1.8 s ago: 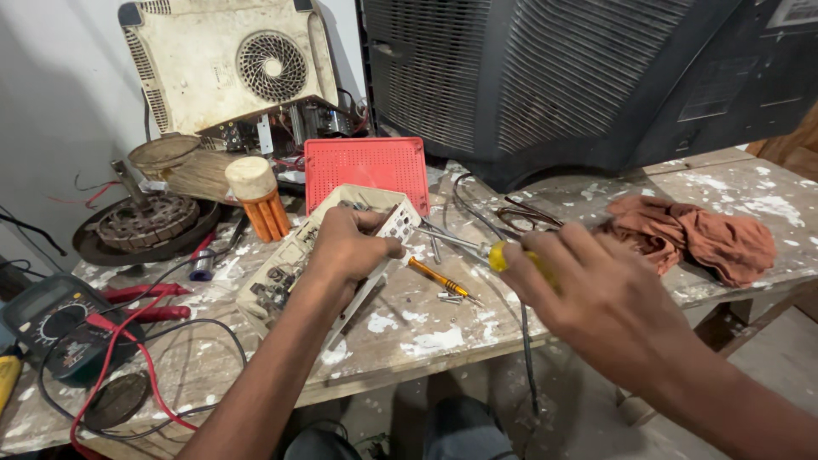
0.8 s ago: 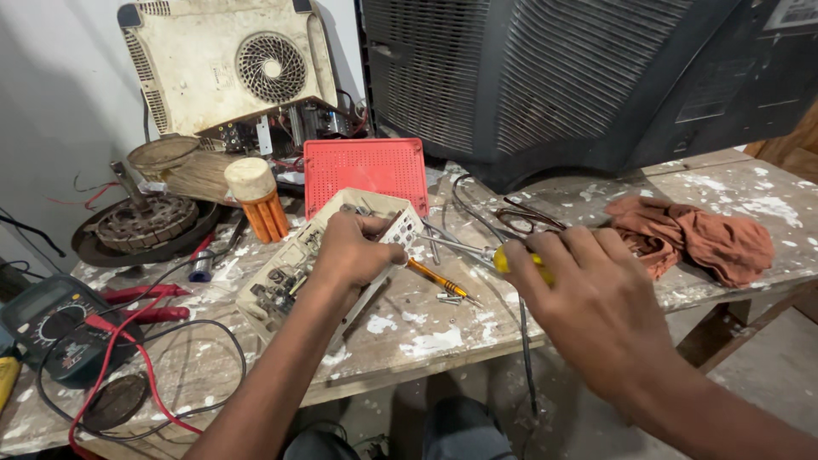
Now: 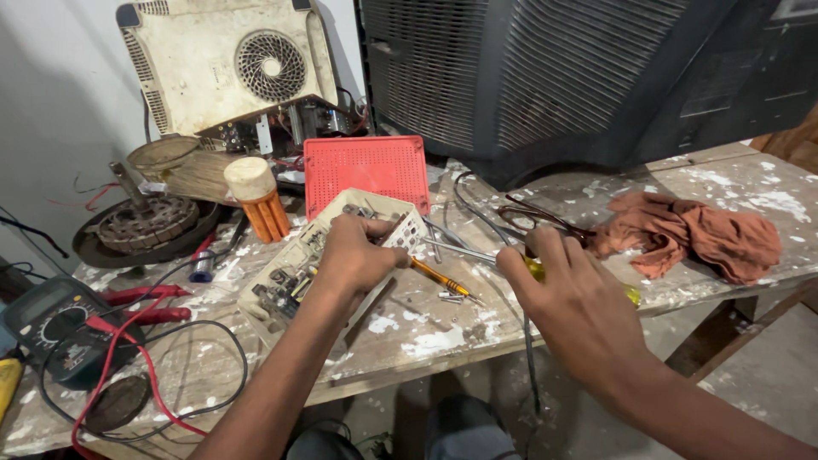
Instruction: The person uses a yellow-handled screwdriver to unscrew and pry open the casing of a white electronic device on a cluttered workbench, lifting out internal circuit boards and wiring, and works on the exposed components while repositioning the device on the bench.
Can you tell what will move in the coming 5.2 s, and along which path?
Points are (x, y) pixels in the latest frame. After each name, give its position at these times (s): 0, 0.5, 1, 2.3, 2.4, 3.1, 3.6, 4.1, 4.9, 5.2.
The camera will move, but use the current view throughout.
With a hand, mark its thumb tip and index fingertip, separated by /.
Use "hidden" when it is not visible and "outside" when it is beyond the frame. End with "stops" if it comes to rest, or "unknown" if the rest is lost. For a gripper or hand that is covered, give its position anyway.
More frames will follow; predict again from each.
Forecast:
yellow-handled screwdriver: (527, 266) (529, 271) (523, 275) (468, 264) (468, 262) (469, 266) (470, 266) (470, 265) (491, 299) (494, 282)
left hand: (404, 261)/(402, 236) (406, 261)/(405, 236) (406, 263)/(405, 238) (414, 269)/(410, 245) (413, 269)/(411, 245) (416, 265)/(407, 239) (415, 268)/(409, 245) (413, 267)/(405, 240) (410, 268)/(411, 243) (413, 275)/(412, 249)
right hand: (542, 287)/(518, 259) (511, 289)/(520, 240) (503, 284)/(514, 258) (432, 251)/(435, 267) (432, 253)/(435, 266) (430, 254)/(435, 264) (432, 252)/(436, 263) (432, 256)/(434, 263) (465, 306)/(467, 299) (461, 278)/(463, 278)

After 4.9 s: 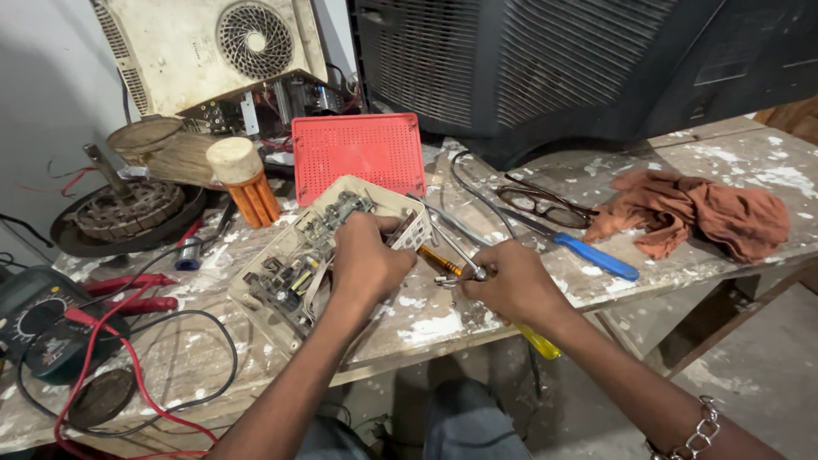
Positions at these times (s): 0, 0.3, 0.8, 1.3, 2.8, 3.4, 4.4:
yellow-handled screwdriver: (489, 282) (492, 266) (455, 247) (454, 243) (464, 238) (475, 236) (510, 228)
white plastic device casing with electronics: (326, 257) (330, 263) (329, 246) (327, 252) (334, 263) (346, 255) (325, 255)
left hand: (406, 252)/(407, 227) (409, 259)/(408, 233) (389, 259)/(399, 236) (394, 264)/(401, 239) (393, 252)/(413, 242) (405, 254)/(429, 239) (439, 282)/(456, 261)
right hand: (463, 290)/(465, 283) (459, 262)/(461, 261) (416, 220)/(420, 239) (414, 229)/(428, 250) (423, 238)/(441, 254) (439, 237)/(453, 255) (463, 225)/(470, 228)

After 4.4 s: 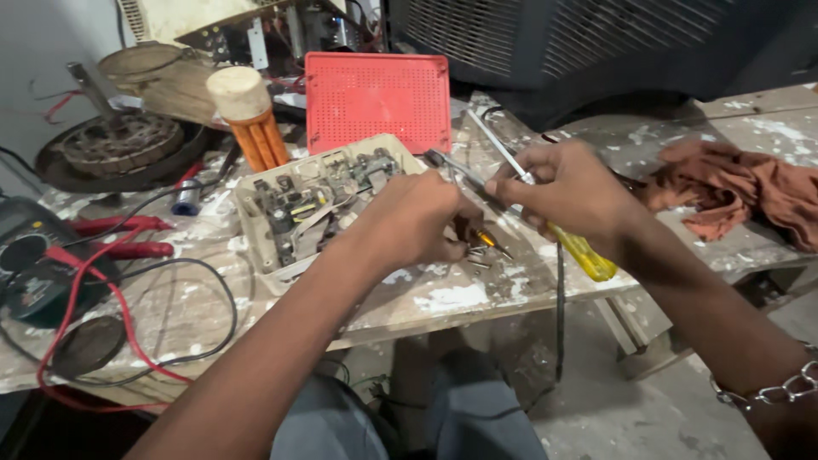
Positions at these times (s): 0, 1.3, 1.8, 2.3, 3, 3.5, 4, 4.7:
yellow-handled screwdriver: (539, 195) (460, 180) (462, 191) (465, 184) (463, 185) (467, 185) (483, 176) (491, 179)
brown circuit board with digit display: hidden (372, 231) (372, 228) (369, 229) (369, 230) (366, 226) (363, 223) (364, 202)
left hand: (456, 249)/(476, 228) (295, 262)/(316, 240) (300, 260)/(307, 247) (303, 259)/(305, 245) (298, 259)/(304, 246) (298, 255)/(304, 239) (297, 244)/(303, 237) (299, 238)/(301, 211)
right hand: (489, 189)/(494, 193) (435, 208)/(427, 203) (434, 209)/(432, 199) (443, 206)/(437, 201) (441, 205)/(436, 199) (435, 198)/(437, 190) (440, 183)/(435, 182) (445, 170)/(448, 182)

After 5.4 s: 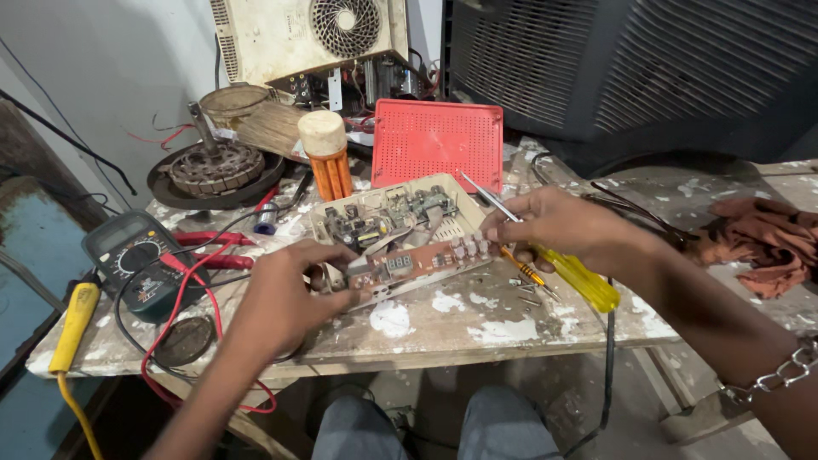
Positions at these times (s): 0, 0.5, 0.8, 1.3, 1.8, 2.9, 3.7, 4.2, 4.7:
yellow-handled screwdriver: (534, 239) (530, 257) (528, 257) (526, 238) (504, 226) (469, 211) (480, 215) (473, 215) (468, 218)
white plastic device casing with electronics: (401, 236) (401, 236) (401, 236) (401, 236) (406, 241) (411, 261) (413, 259) (410, 259) (401, 254)
brown circuit board with digit display: (419, 262) (421, 284) (420, 288) stops
left hand: (359, 299)/(349, 256) (355, 313)/(348, 265) (354, 320)/(349, 263) (374, 254)/(366, 241) (372, 243)/(364, 230) (402, 244)/(405, 226) (407, 239)/(409, 227) (405, 234)/(412, 225) (422, 235)/(414, 222)
right hand: (488, 237)/(482, 242) (491, 268)/(483, 270) (490, 267)/(481, 268) (491, 240)/(483, 234) (477, 228)/(474, 212) (449, 227)/(439, 216) (454, 229)/(445, 216) stops

